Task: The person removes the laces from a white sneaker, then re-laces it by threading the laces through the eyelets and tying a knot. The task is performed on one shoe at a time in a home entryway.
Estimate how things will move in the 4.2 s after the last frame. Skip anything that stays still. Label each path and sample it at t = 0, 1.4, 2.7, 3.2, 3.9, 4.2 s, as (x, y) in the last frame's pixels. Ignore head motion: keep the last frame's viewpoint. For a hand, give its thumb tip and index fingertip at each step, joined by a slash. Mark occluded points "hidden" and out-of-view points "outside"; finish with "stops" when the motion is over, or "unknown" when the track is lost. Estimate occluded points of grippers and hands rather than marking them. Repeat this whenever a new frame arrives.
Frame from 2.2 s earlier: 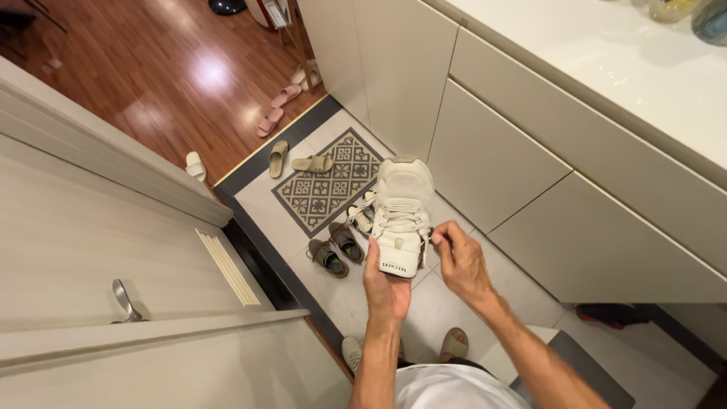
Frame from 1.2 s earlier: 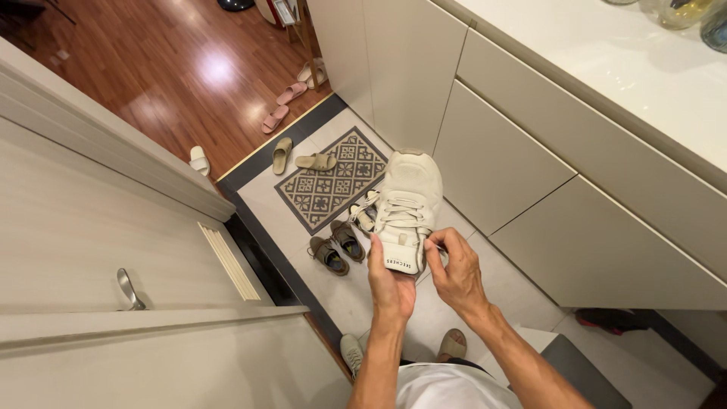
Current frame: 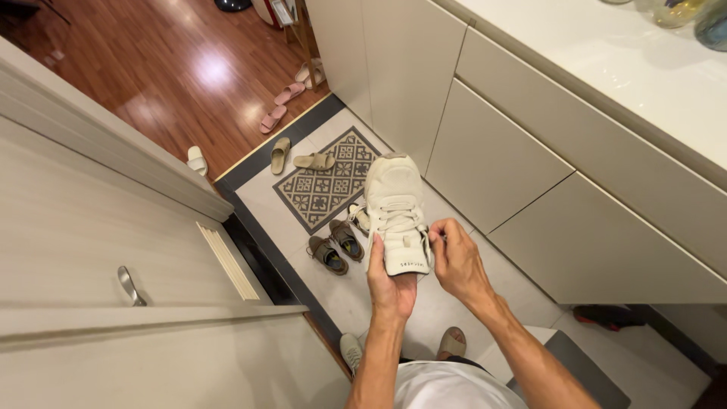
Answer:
white sneaker: (398, 212) (381, 222) (390, 214) (396, 213) stops
left hand: (374, 237)/(394, 220) (372, 245)/(385, 223) (362, 235)/(379, 217) (364, 236)/(385, 219) (407, 238)/(397, 223) (406, 236)/(392, 215)
right hand: (434, 237)/(435, 237) (417, 245)/(422, 234) (423, 242)/(423, 243) (423, 241)/(424, 243) (422, 255)/(430, 238) (424, 256)/(428, 245)

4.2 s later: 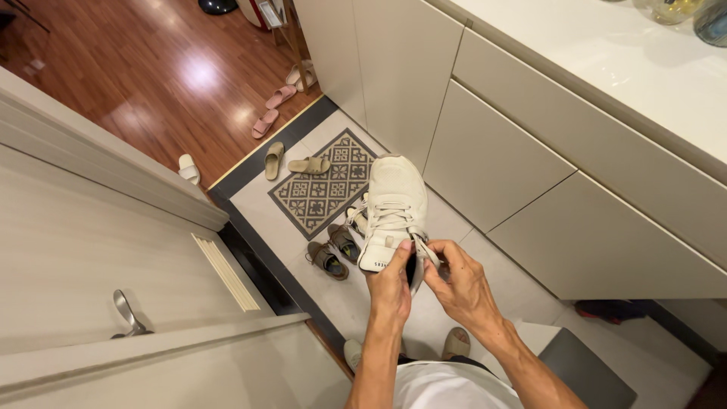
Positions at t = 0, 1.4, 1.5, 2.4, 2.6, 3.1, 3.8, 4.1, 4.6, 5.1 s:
white sneaker: (394, 215) (420, 217) (414, 220) (417, 219) (415, 226) (399, 222) (388, 218) (397, 223) (409, 228) (407, 224)
white shoelace: (396, 219) (415, 222) (410, 221) (417, 225) (425, 232) (413, 233) (389, 224) (403, 231) (418, 236) (412, 232)
left hand: (406, 243)/(391, 221) (416, 248)/(410, 227) (410, 246)/(406, 228) (391, 249)/(403, 231) (401, 252)/(407, 235) (384, 249)/(390, 228) (376, 248)/(378, 226) (388, 251)/(388, 233) (420, 262)/(418, 241) (419, 258)/(416, 242)
right hand: (426, 263)/(429, 251) (441, 247)/(442, 244) (448, 237)/(446, 238) (440, 248)/(443, 239) (448, 232)/(451, 229) (462, 258)/(456, 249) (436, 246)/(434, 240) (413, 238)/(419, 233) (434, 235)/(434, 243) (422, 245)/(430, 239)

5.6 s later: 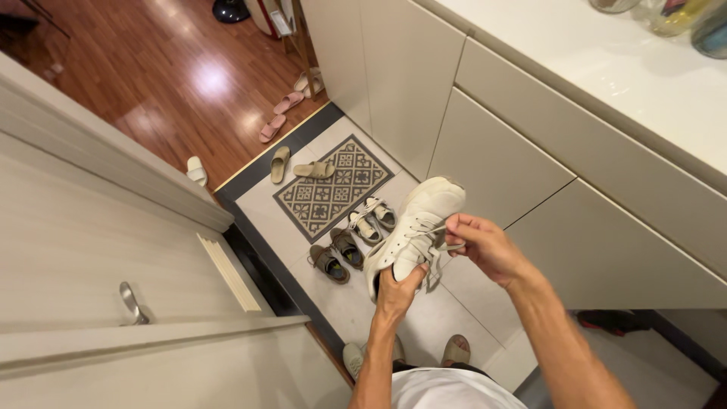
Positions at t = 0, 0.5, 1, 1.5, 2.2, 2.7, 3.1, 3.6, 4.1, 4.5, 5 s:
white sneaker: (413, 233) (411, 226) (401, 225) (407, 227) (388, 220) (401, 224) (367, 216) (395, 225) (401, 231) (407, 237) (403, 239)
white shoelace: (428, 236) (418, 234) (413, 235) (410, 234) (405, 234) (401, 230) (404, 242) (398, 229) (417, 223) (420, 237) (423, 235)
left hand: (424, 266)/(421, 255) (416, 263)/(412, 243) (407, 259)/(400, 238) (413, 262)/(407, 241) (396, 254)/(386, 233) (408, 259)/(401, 239) (376, 249)/(366, 230) (407, 260)/(403, 246) (420, 265)/(415, 249) (419, 273)/(417, 266) (425, 269)/(416, 248)
right hand: (454, 221)/(451, 228) (434, 242)/(437, 242) (460, 234)/(469, 222) (431, 254)/(431, 242) (475, 236)/(479, 230) (428, 248)/(429, 241) (499, 229)/(502, 226) (415, 243)/(415, 234) (414, 242)/(420, 234) (437, 249)/(439, 249) (419, 236)/(425, 241)

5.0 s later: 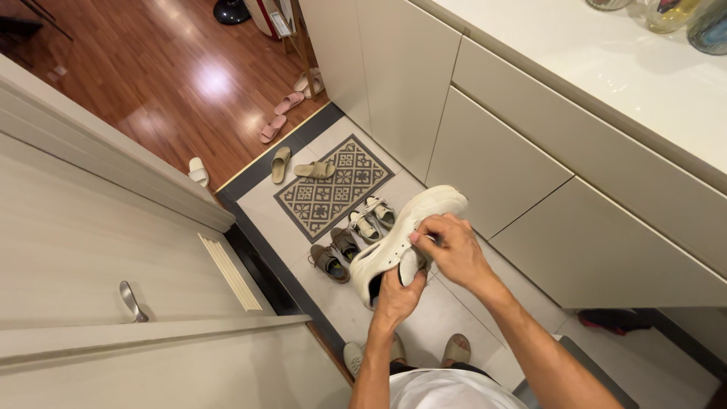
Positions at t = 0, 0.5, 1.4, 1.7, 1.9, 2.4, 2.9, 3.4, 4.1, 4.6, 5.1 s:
white shoelace: (418, 235) (422, 235) (424, 234) (418, 235) (418, 236) (419, 239) (421, 241) (423, 245) stops
left hand: (421, 269)/(413, 249) (422, 269)/(418, 253) (413, 268)/(406, 250) (418, 271)/(409, 247) (416, 273)/(408, 247) (416, 270)/(405, 243) (410, 269)/(405, 250) (417, 277)/(409, 248) (425, 276)/(419, 246) (397, 255)/(409, 240) (408, 255)/(411, 242)
right hand: (414, 237)/(420, 241) (423, 231)/(432, 211) (481, 194)/(477, 204) (418, 238)/(415, 222) (409, 247)/(414, 235) (404, 242)/(418, 245) (446, 216)/(460, 206) (413, 240)/(422, 238) (423, 237)/(422, 219) (418, 242)/(422, 238) (425, 245)/(422, 243)

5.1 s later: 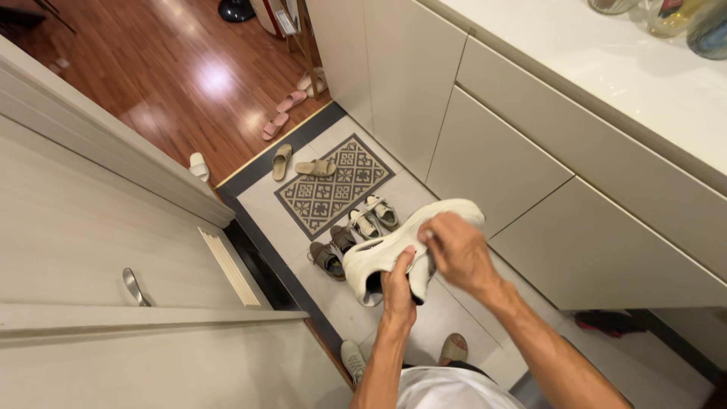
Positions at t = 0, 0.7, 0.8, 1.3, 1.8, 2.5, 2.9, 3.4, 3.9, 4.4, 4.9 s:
white sneaker: (404, 245) (390, 243) (386, 242) (388, 246) (386, 241) (383, 244) (398, 243) (411, 241) (413, 240) (413, 233) (435, 245)
white shoelace: (424, 241) (420, 247) (421, 246) (420, 260) (424, 251) (421, 250) (425, 259) (424, 234) (434, 252) (442, 250) (456, 273)
left hand: (409, 249)/(412, 237) (402, 244)/(407, 235) (402, 245)/(407, 236) (400, 245)/(403, 237) (399, 242)/(401, 234) (404, 243)/(408, 243) (401, 241)/(410, 244) (398, 240)/(407, 233) (417, 248)/(420, 237) (423, 249)/(411, 254) (421, 233)/(421, 224)
right hand: (427, 238)/(424, 236) (418, 238)/(422, 231) (420, 236)/(422, 232) (424, 239)/(425, 237) (427, 238)/(421, 229) (418, 239)/(423, 239) (419, 238)/(424, 237) (423, 241)/(416, 221) (429, 231)/(429, 227) (436, 222)/(441, 221) (436, 221)/(440, 206)

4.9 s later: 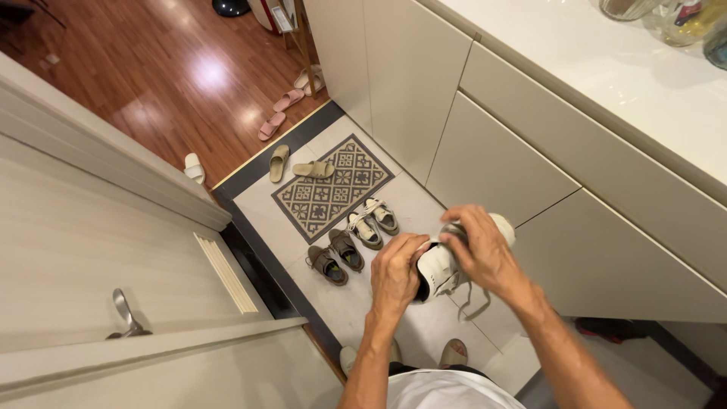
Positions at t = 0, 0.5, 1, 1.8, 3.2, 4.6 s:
white sneaker: (441, 259) (439, 242) (439, 252) (432, 251) (418, 242) (417, 228)
white shoelace: (463, 289) (435, 230) (435, 229) (431, 231) (429, 242) (418, 234)
left hand: (425, 246)/(425, 236) (416, 242)/(417, 235) (424, 247)/(425, 239) (419, 247)/(420, 237) (400, 247)/(401, 238) (387, 243)/(401, 229)
right hand: (442, 234)/(446, 218) (430, 246)/(437, 241) (437, 237)/(440, 236) (428, 245)/(431, 244) (441, 250)/(461, 252) (436, 268)/(439, 265)

